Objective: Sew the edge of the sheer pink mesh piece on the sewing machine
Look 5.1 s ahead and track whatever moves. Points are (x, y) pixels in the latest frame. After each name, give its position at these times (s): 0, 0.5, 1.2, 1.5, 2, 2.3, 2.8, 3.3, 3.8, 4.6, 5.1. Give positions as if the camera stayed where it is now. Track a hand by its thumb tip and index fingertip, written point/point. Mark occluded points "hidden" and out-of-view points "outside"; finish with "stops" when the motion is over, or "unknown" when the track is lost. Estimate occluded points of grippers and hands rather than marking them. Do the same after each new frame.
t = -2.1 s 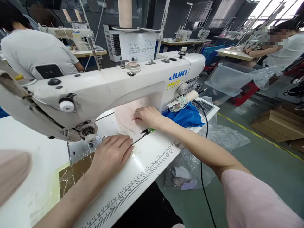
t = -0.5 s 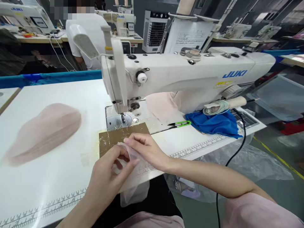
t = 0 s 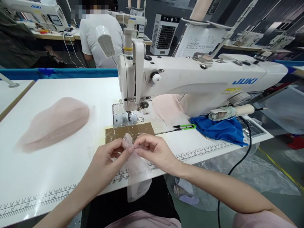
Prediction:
sheer pink mesh piece: (137, 168) (113, 167) (125, 161) (130, 156) (131, 156) (132, 157) (131, 157) (131, 152) (127, 154) (125, 156) (133, 151)
left hand: (135, 150)/(130, 156) (118, 142)/(120, 154) (127, 138)/(121, 141) (125, 131)/(125, 133) (124, 133)/(125, 136) (124, 133)/(124, 137) (124, 133)/(123, 138) (118, 137)/(117, 141) (128, 132)/(125, 132) (130, 138)/(130, 142) (127, 134)/(128, 126)
right hand: (134, 152)/(134, 150) (133, 148)/(126, 139) (127, 139)/(130, 136) (129, 132)/(130, 131) (129, 133)/(129, 132) (129, 132)/(128, 131) (129, 134)/(128, 134) (128, 129)/(131, 131) (128, 131)/(128, 133) (133, 137)/(133, 138) (134, 127)/(132, 130)

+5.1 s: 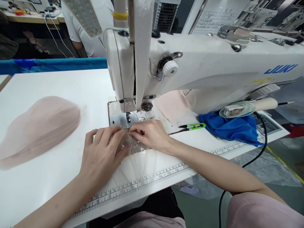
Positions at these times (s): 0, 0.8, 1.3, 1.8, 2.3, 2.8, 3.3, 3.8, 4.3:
sheer pink mesh piece: (134, 161) (142, 151) (142, 152) (142, 152) (142, 152) (141, 151) (141, 150) (141, 149) (140, 148)
left hand: (126, 141)/(126, 131) (131, 140)/(140, 133) (130, 141)/(138, 134) (130, 140)/(138, 131) (130, 140)/(137, 133) (130, 139)/(138, 130) (129, 136)/(136, 127) stops
right hand: (134, 131)/(132, 135) (137, 124)/(136, 124) (136, 124)/(129, 121) (140, 122)/(137, 124) (140, 123)/(134, 123) (140, 123)/(132, 122) (139, 122)/(135, 122) (138, 124)/(134, 121) (137, 123)/(134, 118)

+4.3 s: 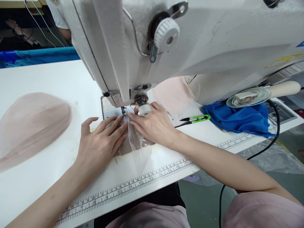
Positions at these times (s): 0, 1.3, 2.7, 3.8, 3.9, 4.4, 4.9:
sheer pink mesh piece: (136, 146) (133, 139) (129, 133) (132, 138) (131, 138) (131, 132) (127, 124)
left hand: (123, 133)/(129, 123) (123, 133)/(129, 122) (126, 136)/(127, 130) (125, 151)/(134, 140) (124, 150)/(134, 140) (122, 141)/(132, 130) (121, 131)/(128, 120)
right hand: (132, 119)/(129, 114) (133, 119)/(130, 115) (139, 126)/(135, 130) (141, 139)/(139, 143) (141, 139)/(140, 144) (139, 131)/(137, 134) (135, 121)/(133, 124)

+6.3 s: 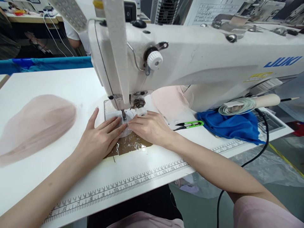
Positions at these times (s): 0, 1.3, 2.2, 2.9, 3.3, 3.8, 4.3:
sheer pink mesh piece: (125, 125) (123, 118) (127, 137) (127, 137) (129, 137) stops
left hand: (119, 133)/(128, 125) (119, 129)/(126, 120) (120, 135)/(122, 128) (119, 132)/(126, 123) (124, 138)/(128, 125) stops
right hand: (133, 124)/(131, 128) (133, 121)/(130, 124) (136, 122)/(129, 126) (134, 126)/(129, 125) (131, 126)/(130, 121) (131, 126)/(130, 121) (131, 125)/(129, 117)

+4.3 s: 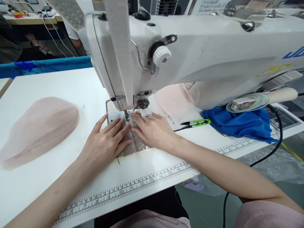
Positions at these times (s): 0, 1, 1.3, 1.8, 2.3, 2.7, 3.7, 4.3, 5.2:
sheer pink mesh piece: (134, 139) (131, 135) (130, 134) (131, 134) (131, 132) (131, 129) (127, 123) (128, 122) (125, 118)
left hand: (130, 139)/(131, 125) (126, 139)/(130, 127) (123, 141)/(130, 130) (124, 139)/(134, 130) (125, 137)/(132, 128) (124, 140)/(134, 132) (123, 135)/(131, 126) (124, 140)/(130, 129) (124, 138)/(127, 126)
right hand: (135, 126)/(132, 118) (137, 134)/(138, 140) (137, 136)/(137, 142) (138, 135)/(137, 141) (139, 132)/(137, 138) (138, 132)/(137, 137) (132, 130)/(132, 132) (137, 132)/(133, 135) (139, 127)/(131, 127)

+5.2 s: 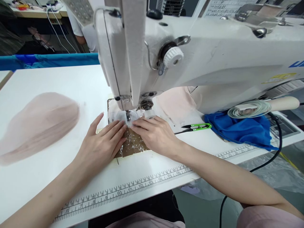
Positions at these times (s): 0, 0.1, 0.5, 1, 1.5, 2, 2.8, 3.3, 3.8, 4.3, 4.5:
sheer pink mesh piece: (127, 118) (126, 117) (125, 115) (126, 112) (114, 142) (113, 151) (115, 155) (119, 156) (121, 157) stops
left hand: (125, 138)/(128, 126) (124, 137)/(128, 125) (125, 133)/(128, 120) (123, 129)/(123, 115) (126, 155)/(141, 149) (118, 133)/(113, 141) (117, 145)/(121, 141) (124, 138)/(120, 140) (125, 141)/(120, 142) (116, 140)/(128, 139) (120, 140)/(127, 139)
right hand: (140, 127)/(132, 128) (140, 127)/(132, 127) (141, 124)/(131, 122) (145, 122)/(134, 120) (140, 124)/(132, 124) (126, 155)/(129, 152) (134, 141)/(129, 138) (129, 142)/(130, 137) (131, 140)/(131, 135) (131, 140)/(129, 138) (131, 139)/(129, 139)

